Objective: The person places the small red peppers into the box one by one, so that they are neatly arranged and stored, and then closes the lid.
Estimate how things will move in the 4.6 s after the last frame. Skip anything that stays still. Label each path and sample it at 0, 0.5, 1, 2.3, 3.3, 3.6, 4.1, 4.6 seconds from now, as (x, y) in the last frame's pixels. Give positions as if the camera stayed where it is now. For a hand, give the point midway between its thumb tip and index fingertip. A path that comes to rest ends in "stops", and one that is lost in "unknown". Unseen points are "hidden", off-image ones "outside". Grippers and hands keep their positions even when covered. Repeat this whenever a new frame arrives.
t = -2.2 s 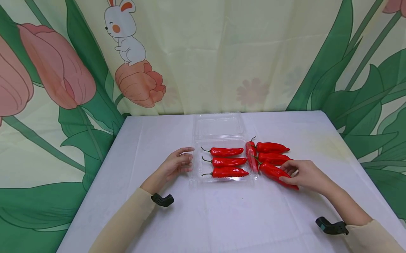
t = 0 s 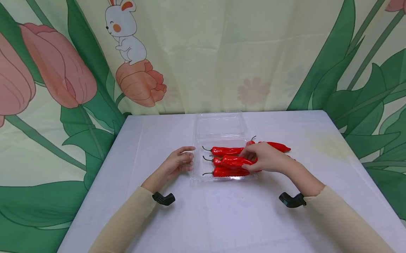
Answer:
small red pepper: (235, 162) (233, 167) (232, 168) stops
right hand: (245, 165) (241, 169) (241, 168) (239, 172) (268, 151) (274, 157) (276, 161) (276, 164)

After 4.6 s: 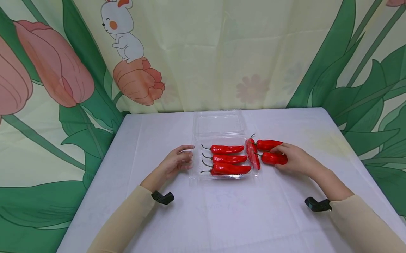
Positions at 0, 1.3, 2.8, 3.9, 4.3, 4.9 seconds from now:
small red pepper: (276, 159) (273, 151) (239, 152) (229, 157) stops
right hand: (276, 162) (274, 155) (239, 155) (227, 156) (230, 153) (239, 148)

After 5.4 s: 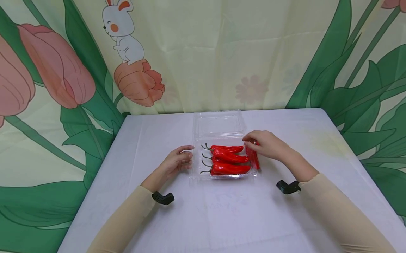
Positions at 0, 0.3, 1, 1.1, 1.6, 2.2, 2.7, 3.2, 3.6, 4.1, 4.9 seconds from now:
small red pepper: (272, 145) (271, 145) (269, 145) (271, 144) (277, 144) (276, 143) (271, 139) (263, 137) (255, 137) (244, 138) (226, 141)
right hand: (248, 144) (253, 143) (267, 145) (269, 146) (276, 146) (276, 146) (270, 142) (263, 141) (256, 141) (244, 141) (225, 143)

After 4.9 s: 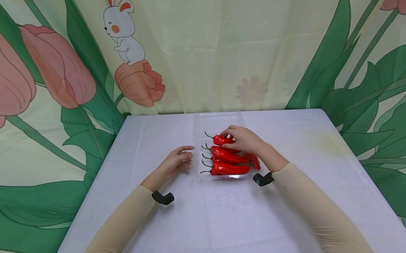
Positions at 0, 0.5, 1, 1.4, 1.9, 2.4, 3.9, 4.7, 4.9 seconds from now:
small red pepper: (254, 160) (254, 160) (254, 160) (254, 160) (252, 155) (256, 156) (237, 137) (201, 140) (199, 146)
right hand: (225, 144) (227, 144) (237, 137) (251, 133) (255, 142) (253, 146) (239, 124) (206, 127) (202, 132)

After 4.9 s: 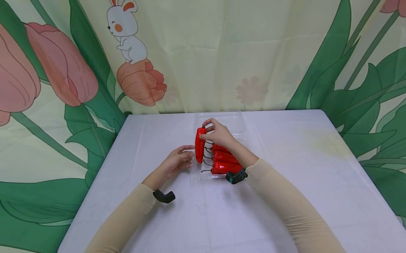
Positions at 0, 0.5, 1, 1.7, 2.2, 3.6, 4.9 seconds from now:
small red pepper: (200, 145) (204, 159) stops
clear plastic box with hinged lid: (222, 146) (222, 146) (222, 146) (222, 146) (222, 146) (222, 145) (224, 159)
left hand: (195, 150) (195, 150) (195, 151) (194, 143) (193, 132) (193, 133) (195, 175)
right hand: (204, 131) (202, 142) (212, 131) (245, 121) (250, 125) (252, 128) (258, 178)

